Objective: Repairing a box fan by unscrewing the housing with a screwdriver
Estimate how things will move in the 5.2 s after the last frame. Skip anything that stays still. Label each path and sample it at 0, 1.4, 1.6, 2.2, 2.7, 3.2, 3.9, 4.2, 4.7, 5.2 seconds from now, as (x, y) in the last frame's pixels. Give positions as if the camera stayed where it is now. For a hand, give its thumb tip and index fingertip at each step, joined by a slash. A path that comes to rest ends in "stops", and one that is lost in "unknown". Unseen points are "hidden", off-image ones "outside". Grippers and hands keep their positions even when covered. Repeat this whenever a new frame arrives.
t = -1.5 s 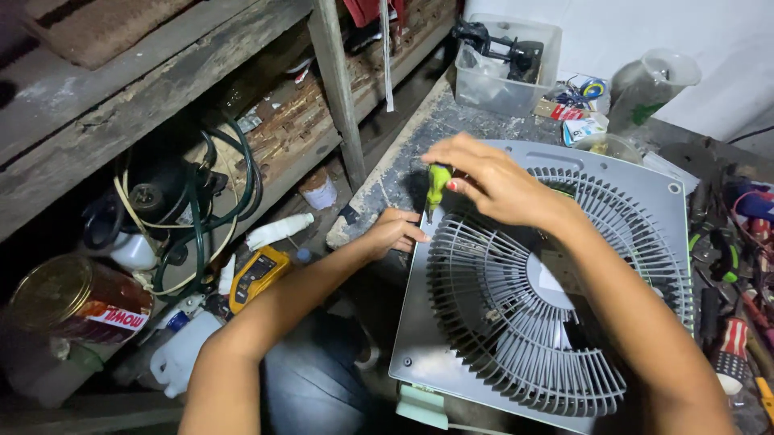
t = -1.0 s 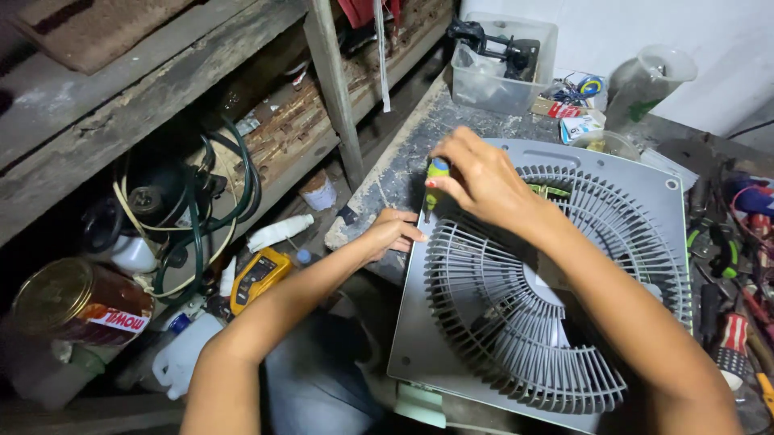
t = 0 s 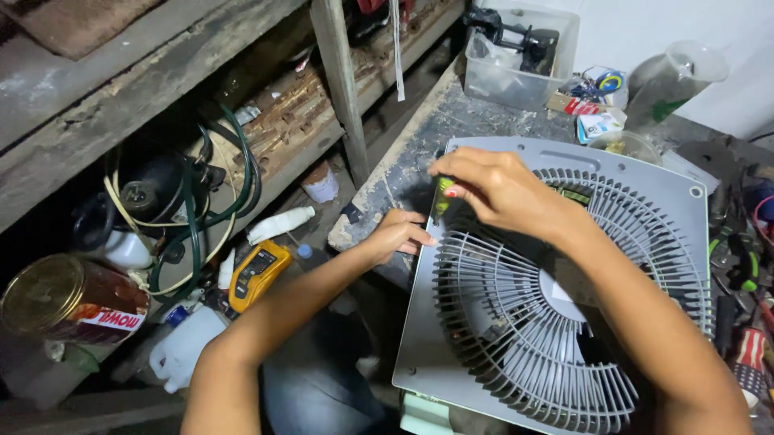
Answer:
lime green screwdriver: (444, 193) (440, 184) (449, 184) (454, 195) (456, 185) (459, 187) (427, 203) (439, 182) (445, 188) (462, 190)
right hand: (441, 189)/(430, 172) (428, 183)/(448, 160) (441, 172)/(430, 145) (453, 184)/(454, 168) (447, 179)/(470, 154) (454, 169)/(474, 149) (428, 203)/(402, 190) (431, 181)/(430, 148) (447, 187)/(427, 165) (463, 184)/(466, 164)

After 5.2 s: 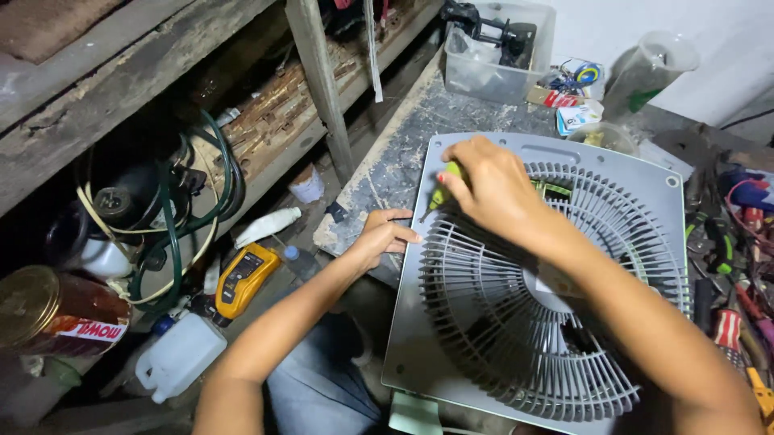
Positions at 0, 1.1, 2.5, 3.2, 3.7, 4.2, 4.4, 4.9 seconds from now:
lime green screwdriver: (444, 186) (420, 186) (422, 189) (452, 176) (644, 212) outside outside (725, 420)
left hand: (419, 239)/(410, 214) (420, 240)/(412, 215) (422, 239)/(411, 217) (422, 244)/(411, 217) (416, 244)/(422, 226) (457, 245)/(457, 216) (518, 294)/(529, 245) (550, 293)/(556, 246)
right hand: (445, 180)/(447, 160) (424, 177)/(410, 165) (421, 188)/(408, 166) (445, 170)/(466, 143) (692, 189)/(698, 168) outside outside (705, 408)/(692, 401)

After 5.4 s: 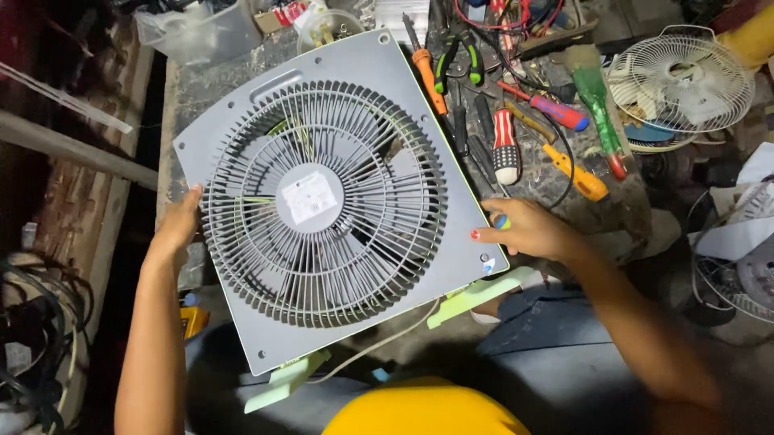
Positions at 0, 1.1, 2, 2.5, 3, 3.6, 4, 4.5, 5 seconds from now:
lime green screwdriver: (501, 224) (468, 238) (510, 286) (506, 285) (500, 284) (493, 285) (484, 283) (563, 250) (496, 247)
gray box fan: (319, 203) (299, 199) (293, 204) (292, 203) (292, 203) (295, 210) (291, 206) stops
left hand: (203, 183)/(199, 205) (207, 167)/(204, 187) (403, 306)/(406, 290) (436, 291)/(431, 290) (435, 283)/(426, 287) (433, 295)/(430, 282) (428, 299)/(427, 284) (417, 313)/(436, 287) (422, 306)/(434, 285)
right hand: (475, 236)/(480, 211) (440, 259)/(457, 249) (477, 290)/(464, 267) (474, 296)/(461, 263) (471, 298)/(458, 264) (471, 303)/(457, 268) (462, 298)/(456, 281) (615, 240)/(629, 234) (523, 248)/(543, 232)

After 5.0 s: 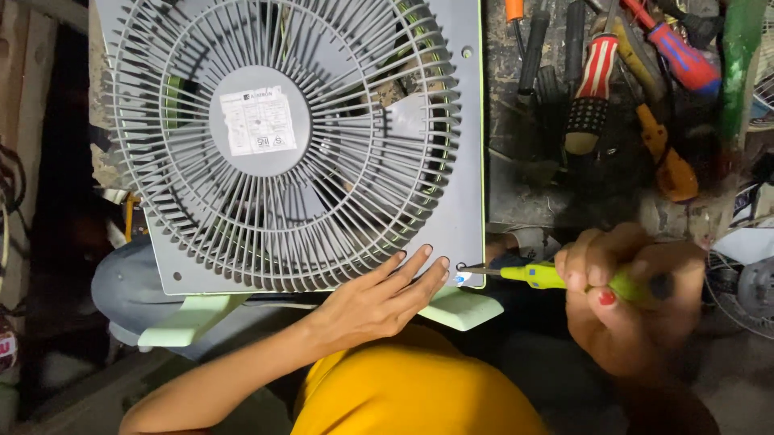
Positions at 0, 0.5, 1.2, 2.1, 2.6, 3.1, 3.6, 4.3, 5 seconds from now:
lime green screwdriver: (556, 277) (545, 289) (533, 294) (500, 295) (505, 320) (509, 286) (503, 274) (472, 310) (486, 305)
gray box fan: (273, 123) (274, 124) (275, 124) (262, 135) stops
left hand: (424, 295)/(445, 274) (422, 298)/(444, 274) (424, 300)/(446, 274) (493, 308)/(500, 272) (482, 324)/(486, 301) (479, 272)/(515, 269) (489, 297)/(489, 262) (458, 302)/(482, 295) (385, 399)/(388, 385)
right hand: (597, 295)/(638, 283) (617, 314)/(630, 321) (567, 329)/(614, 325) (521, 330)/(516, 285) (515, 350)/(500, 309) (530, 291)/(532, 259) (480, 271)/(510, 245) (481, 323)/(473, 287) (465, 314)/(482, 263)

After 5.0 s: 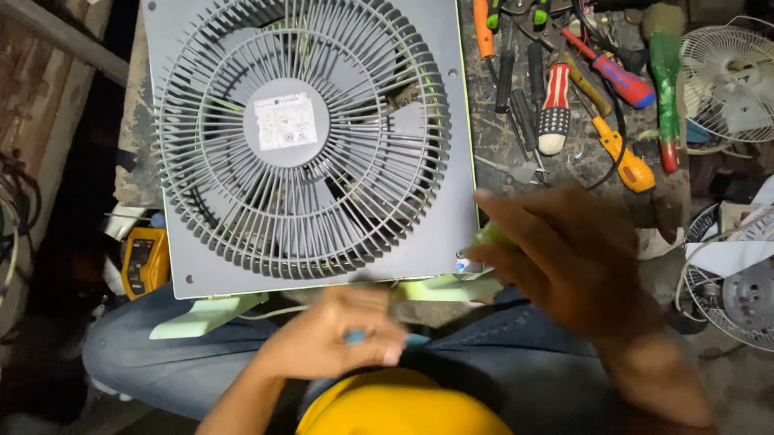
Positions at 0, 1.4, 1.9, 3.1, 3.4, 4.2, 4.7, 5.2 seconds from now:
lime green screwdriver: (489, 238) (494, 225) (464, 233) (495, 251) (473, 265) (496, 249) (499, 248) (494, 254)
left hand: (402, 357)/(403, 350) (372, 273)/(366, 292) (375, 276)/(373, 285) (372, 279)/(358, 287) (371, 280)/(353, 288) stops
right hand: (471, 253)/(482, 199) (481, 196)/(493, 183) (454, 230)/(441, 208) (473, 254)/(502, 231) (483, 275)/(476, 245) (502, 242)/(509, 225) (481, 258)/(501, 229) (461, 301)/(450, 287)

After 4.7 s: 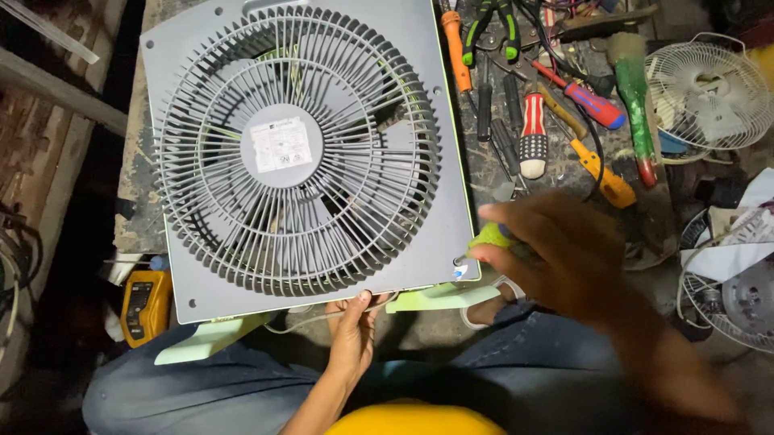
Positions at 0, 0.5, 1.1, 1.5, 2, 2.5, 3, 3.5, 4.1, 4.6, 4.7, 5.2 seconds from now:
lime green screwdriver: (487, 238) (483, 243) (478, 250) (484, 231) (480, 240) (482, 252) (481, 247) (491, 254) (545, 222) (586, 198) (626, 212) hidden
right hand: (472, 250)/(487, 219) (456, 296)/(444, 280) (492, 262)/(471, 228) (500, 243)/(484, 213) (515, 252)/(470, 255) (501, 262)/(477, 235) (522, 263)/(472, 263) (511, 273)/(492, 239) (497, 249)/(475, 249) (652, 181)/(640, 148) (664, 176)/(658, 149) (472, 251)/(460, 237)

